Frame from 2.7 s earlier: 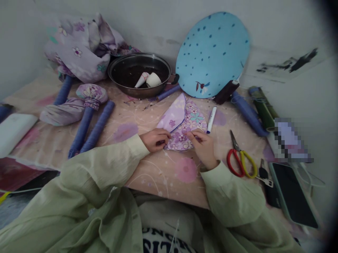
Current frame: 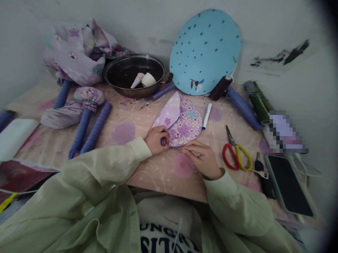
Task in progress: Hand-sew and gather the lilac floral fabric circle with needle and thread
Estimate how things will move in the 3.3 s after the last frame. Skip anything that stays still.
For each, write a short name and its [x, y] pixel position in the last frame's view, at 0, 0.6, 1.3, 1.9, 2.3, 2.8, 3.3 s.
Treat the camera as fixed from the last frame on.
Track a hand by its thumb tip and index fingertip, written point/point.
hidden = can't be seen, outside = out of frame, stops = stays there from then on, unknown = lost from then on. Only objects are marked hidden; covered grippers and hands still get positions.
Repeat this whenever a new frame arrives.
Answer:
sewing needle with thread: [183, 150] [191, 153] [213, 164] [223, 171] [230, 176] [235, 184] [237, 191]
right hand: [183, 151]/[181, 155] [194, 153]/[192, 160] [217, 164]/[215, 172] [229, 173]/[228, 180] [237, 178]/[234, 184] [241, 187]/[237, 192] [244, 195]/[240, 199]

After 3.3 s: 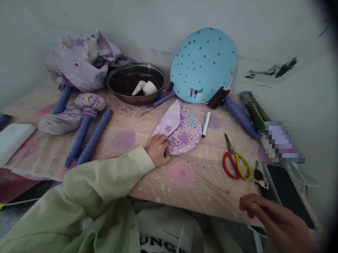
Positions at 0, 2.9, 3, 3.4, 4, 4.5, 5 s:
lilac floral fabric circle: [178, 129] [182, 131] [182, 131] [185, 133] [189, 136] [189, 136] [185, 133]
sewing needle with thread: [239, 202] [292, 186] [292, 182] [275, 138] [220, 127] [201, 132] [250, 130]
left hand: [165, 154]/[167, 153] [177, 159]/[180, 157] [177, 159]/[181, 158] [185, 160]/[183, 159] [192, 132]/[185, 132] [205, 165]/[197, 161] [187, 164]/[189, 161]
right hand: [247, 206]/[242, 211] outside outside [324, 120]/[300, 131] [218, 129]/[220, 129] [205, 127]/[197, 135] [260, 125]/[263, 123]

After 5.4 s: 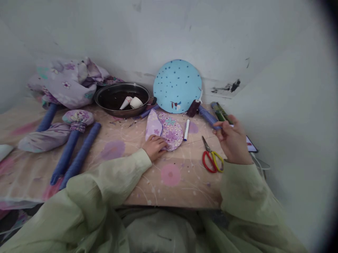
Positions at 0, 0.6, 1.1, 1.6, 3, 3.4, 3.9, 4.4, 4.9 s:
sewing needle with thread: [215, 125] [226, 154] [203, 142] [161, 144] [161, 153] [166, 155] [169, 154] [169, 155] [168, 158]
left hand: [167, 153]/[169, 151] [167, 151]/[172, 150] [162, 154]/[163, 155] [159, 161]/[157, 162] [155, 154]/[154, 157] [157, 155]/[156, 152] [156, 159]/[156, 156] [153, 153]/[159, 154] [154, 155]/[156, 153]
right hand: [223, 122]/[228, 116] [241, 146]/[244, 123] [210, 137]/[210, 138] [165, 146]/[161, 149] [161, 155]/[161, 158] [167, 155]/[166, 157] [170, 154]/[170, 156] [171, 156]/[171, 158] [170, 159]/[170, 161]

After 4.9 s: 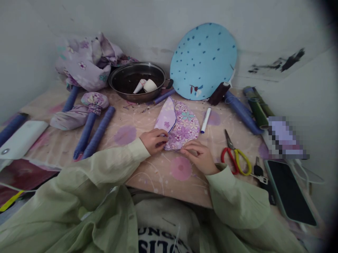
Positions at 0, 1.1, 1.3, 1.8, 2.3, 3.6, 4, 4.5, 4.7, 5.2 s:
sewing needle with thread: [180, 150] [175, 155] [174, 156] [174, 156] [174, 157] [174, 157] [174, 158] [171, 157] [174, 159] [182, 160]
left hand: [165, 144]/[167, 142] [166, 146]/[171, 149] [163, 148]/[169, 150] [169, 148]/[169, 148] stops
right hand: [182, 151]/[181, 153] [177, 156]/[175, 158] [176, 156]/[175, 159] [176, 157]/[175, 160] [176, 158]/[174, 160] [175, 158]/[175, 160] [175, 158]/[175, 161] [175, 156]/[174, 160] [175, 157]/[175, 161] [182, 159]/[183, 164]

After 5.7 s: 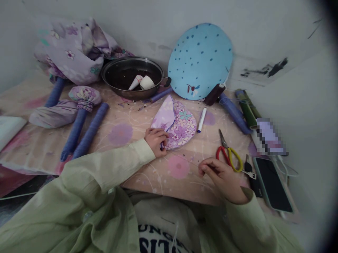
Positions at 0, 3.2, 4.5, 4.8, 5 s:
sewing needle with thread: [199, 166] [270, 185] hidden hidden hidden
red and yellow scissors: [227, 152] [227, 152] [235, 158] [217, 175] [194, 196]
left hand: [164, 149]/[164, 147] [180, 157]/[186, 157] [176, 122]/[175, 124] [172, 123]/[171, 125] [172, 124]/[171, 126]
right hand: [201, 165]/[202, 171] [310, 174]/[303, 182] [231, 158]/[232, 163] unknown

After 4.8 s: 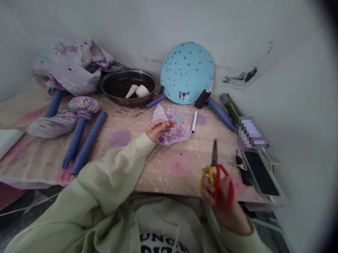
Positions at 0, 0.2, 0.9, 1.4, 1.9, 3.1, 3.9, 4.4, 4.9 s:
sewing needle with thread: hidden hidden hidden hidden hidden hidden [202, 113] [203, 114] [201, 106]
red and yellow scissors: [208, 167] [192, 182] [174, 168] [175, 166] [175, 165] [205, 160] [208, 160] stops
left hand: [168, 124]/[167, 127] [168, 125]/[168, 128] [169, 129]/[169, 130] [169, 130]/[170, 131] [169, 131]/[169, 132] [184, 112]/[184, 114] [208, 99]/[212, 104] [205, 100]/[208, 102] [193, 96]/[196, 99]

